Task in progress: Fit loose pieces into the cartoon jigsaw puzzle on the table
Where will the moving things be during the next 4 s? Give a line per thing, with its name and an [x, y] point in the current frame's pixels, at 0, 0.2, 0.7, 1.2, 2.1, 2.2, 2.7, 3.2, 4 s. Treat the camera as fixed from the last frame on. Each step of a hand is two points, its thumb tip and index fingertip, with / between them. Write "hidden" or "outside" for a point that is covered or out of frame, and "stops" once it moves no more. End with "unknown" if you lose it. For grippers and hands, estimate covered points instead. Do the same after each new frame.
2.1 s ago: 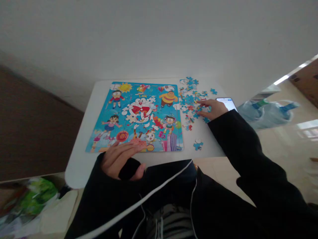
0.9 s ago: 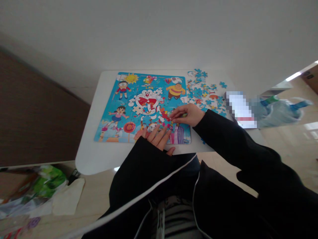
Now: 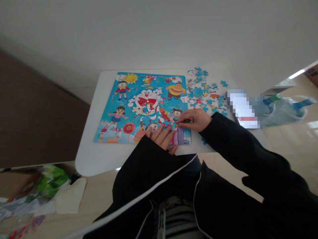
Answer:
left hand: [176, 144]/[174, 132] [177, 145]/[175, 132] [177, 144]/[175, 133] [176, 142]/[175, 134] [176, 143]/[175, 133] [176, 143]/[175, 133] [179, 142]/[177, 132] [179, 142]/[177, 132] [154, 152]/[149, 138]
right hand: [179, 125]/[176, 124] [179, 125]/[176, 125] [177, 129]/[177, 126] [177, 131]/[176, 129] [214, 106]/[210, 100] [214, 106]/[210, 101] [204, 109]/[202, 102] [201, 112]/[200, 104] [204, 108]/[204, 101]

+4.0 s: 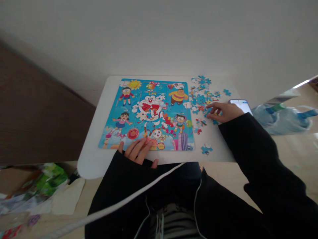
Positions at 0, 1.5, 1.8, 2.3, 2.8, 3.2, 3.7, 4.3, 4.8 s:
blue jigsaw piece with pale markings: [207, 149] [171, 130] [171, 130] [172, 132] [171, 132] [171, 132] [172, 131] stops
left hand: [155, 158]/[151, 143] [162, 154]/[160, 140] [162, 153]/[159, 140] [164, 154]/[162, 141] [165, 153]/[162, 140] [166, 147]/[164, 137] [166, 146]/[164, 134] stops
right hand: [206, 116]/[206, 109] [172, 135]/[166, 128] [171, 135]/[165, 129] [174, 136]/[170, 134] [176, 141]/[170, 134] [172, 136]/[170, 135] unknown

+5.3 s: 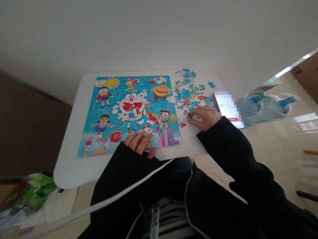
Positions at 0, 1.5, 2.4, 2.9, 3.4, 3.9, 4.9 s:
pale blue and white jigsaw piece: [190, 116] [150, 119] [154, 120] [154, 120] [148, 117] [124, 129] [126, 134]
left hand: [154, 146]/[150, 135] [153, 152]/[148, 139] [158, 144]/[153, 132] [158, 143]/[153, 132] [148, 158]/[142, 144] [132, 159]/[120, 144] [133, 157]/[120, 140]
right hand: [189, 117]/[188, 115] [150, 120]/[153, 119] [157, 120]/[157, 119] [156, 121]/[156, 119] [146, 120]/[149, 118] [123, 131]/[124, 128] [124, 137]/[125, 131]

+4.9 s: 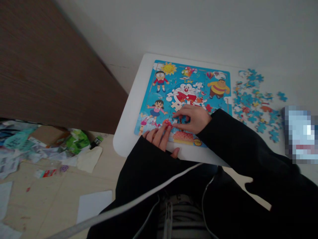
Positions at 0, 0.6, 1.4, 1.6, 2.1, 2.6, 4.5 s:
pale blue and white jigsaw piece: [174, 122] [179, 117] [201, 122] [224, 136] [236, 140] hidden hidden
left hand: [178, 147]/[170, 127] [168, 150]/[163, 136] [170, 150]/[166, 137] [174, 152]/[172, 140] [191, 152]/[191, 140] [193, 150]/[193, 138] [170, 153]/[169, 141]
right hand: [173, 125]/[173, 119] [179, 115]/[178, 115] [202, 125]/[203, 124] [226, 137]/[226, 135] [241, 138]/[240, 136] [244, 121]/[242, 111] [237, 106]/[237, 105]

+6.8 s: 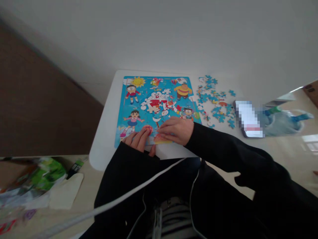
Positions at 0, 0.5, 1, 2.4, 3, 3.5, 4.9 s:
jigsaw piece with cartoon face: hidden hidden hidden [207, 113] [187, 113] [188, 117] [187, 116]
left hand: [154, 145]/[149, 130] [150, 142]/[150, 129] [152, 140]/[154, 127] [150, 141]/[150, 130] [187, 134]/[185, 122] stops
right hand: [161, 136]/[156, 134] [225, 110]/[220, 108] [215, 109]/[212, 104] [206, 117]/[206, 113] [189, 115]/[184, 110] [192, 119]/[188, 118] [191, 119]/[187, 119]

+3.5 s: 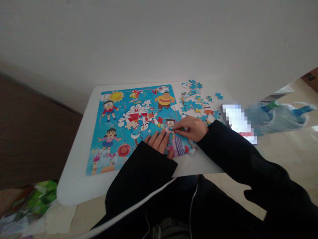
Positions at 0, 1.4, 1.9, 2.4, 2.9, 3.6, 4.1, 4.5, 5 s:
left hand: [171, 148]/[168, 134] [171, 147]/[167, 134] [171, 146]/[167, 135] [170, 145]/[166, 133] [176, 152]/[176, 141] [195, 152]/[197, 149] [198, 152]/[201, 148] [198, 155]/[201, 149] [199, 154]/[201, 149]
right hand: [175, 131]/[171, 131] [173, 133]/[171, 132] [180, 130]/[175, 126] [234, 118]/[231, 113] [227, 130]/[226, 123] [216, 139]/[213, 129] [197, 110]/[191, 105] [192, 104]/[187, 102] [191, 88]/[191, 82]

